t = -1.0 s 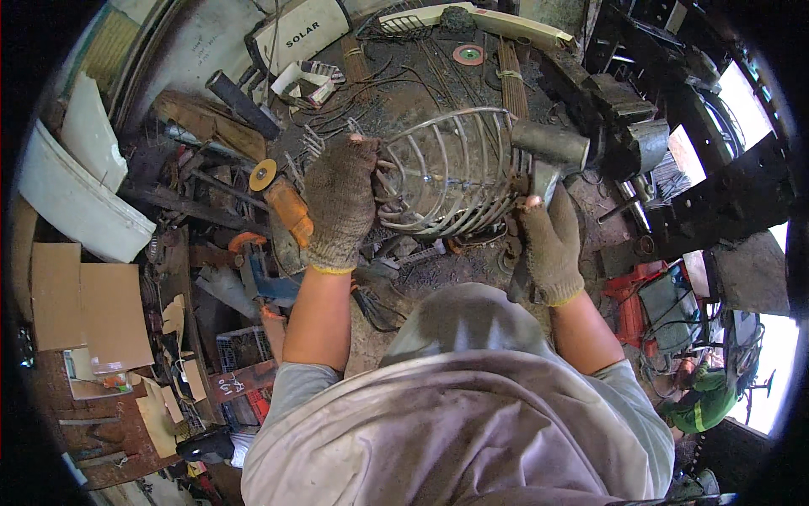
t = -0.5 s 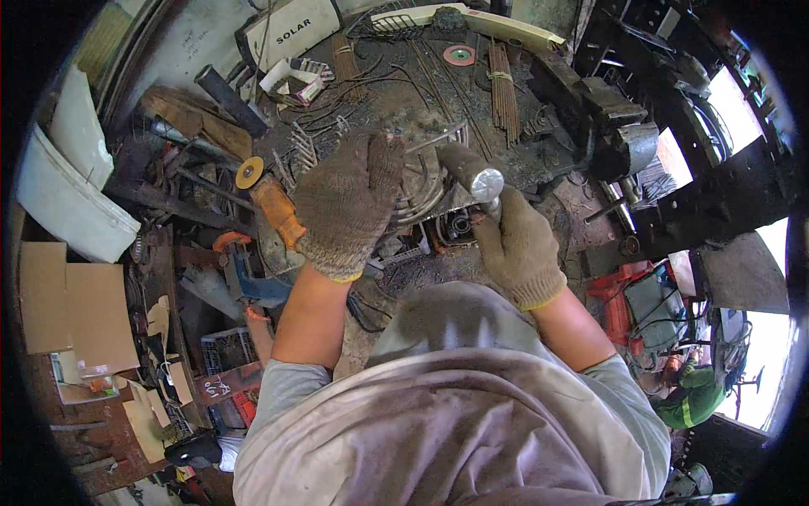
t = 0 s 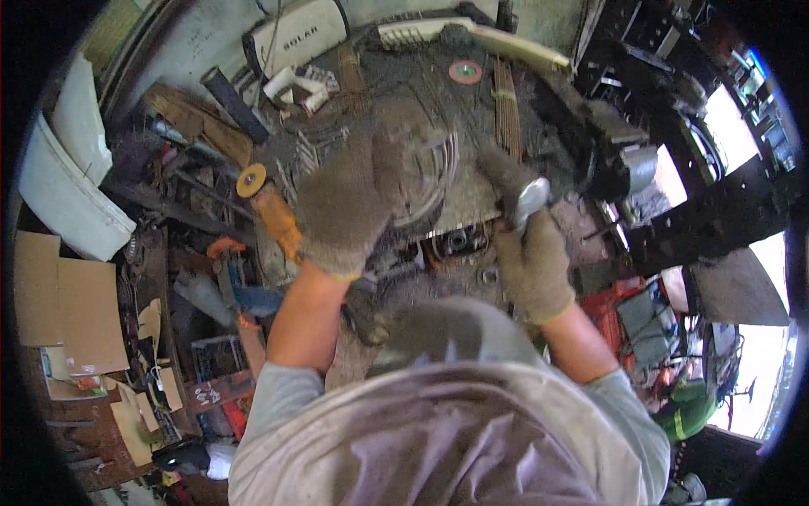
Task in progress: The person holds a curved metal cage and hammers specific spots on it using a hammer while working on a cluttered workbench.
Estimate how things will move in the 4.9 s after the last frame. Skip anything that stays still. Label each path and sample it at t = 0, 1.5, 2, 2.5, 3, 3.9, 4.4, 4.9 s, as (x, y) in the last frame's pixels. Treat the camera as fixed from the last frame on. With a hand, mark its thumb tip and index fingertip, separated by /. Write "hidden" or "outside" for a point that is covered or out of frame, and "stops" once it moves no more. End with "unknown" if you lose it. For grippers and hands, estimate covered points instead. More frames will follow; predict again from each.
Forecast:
steel hammer: (520, 209) (522, 201) (527, 208) (499, 213) (499, 201) (511, 209) (546, 230) (482, 204)
left hand: (397, 141)/(383, 133) (360, 143)/(353, 140) (375, 147)/(366, 147) (395, 159)/(385, 168) (402, 163)/(382, 176) (378, 154)/(371, 152) (361, 177)/(373, 155) (381, 168)/(369, 168)
right hand: (501, 207)/(511, 178) (497, 221)/(506, 193) (520, 222)/(506, 200) (488, 231)/(490, 197) (486, 229)/(497, 191) (489, 231)/(492, 199) (514, 244)/(519, 202) (474, 233)/(484, 196)

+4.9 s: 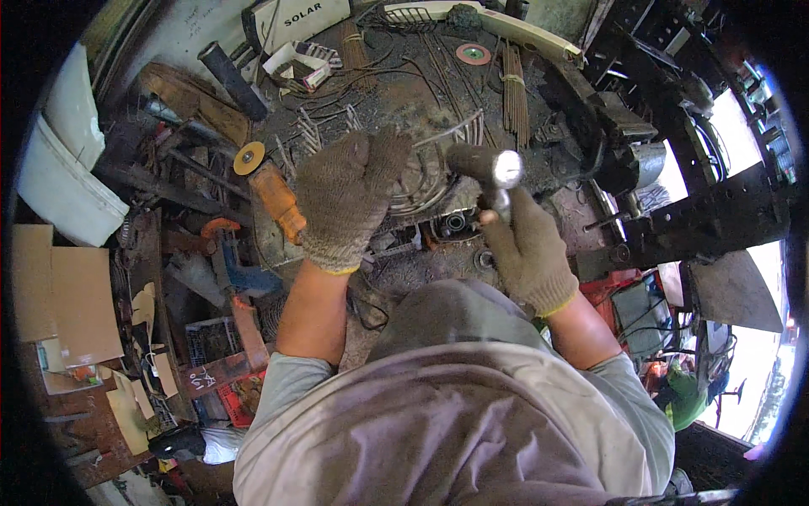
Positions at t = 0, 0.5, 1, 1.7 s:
curved metal wire cage: (427, 168) (453, 175) (480, 179) (485, 193)
steel hammer: (497, 192) (567, 202) stops
left hand: (396, 151)/(381, 150) (369, 155)/(375, 138) (394, 154)/(400, 147) (452, 180)/(449, 174)
right hand: (488, 222)/(498, 185) (564, 192)/(557, 183) (566, 185)/(549, 178) (563, 189)/(549, 177)

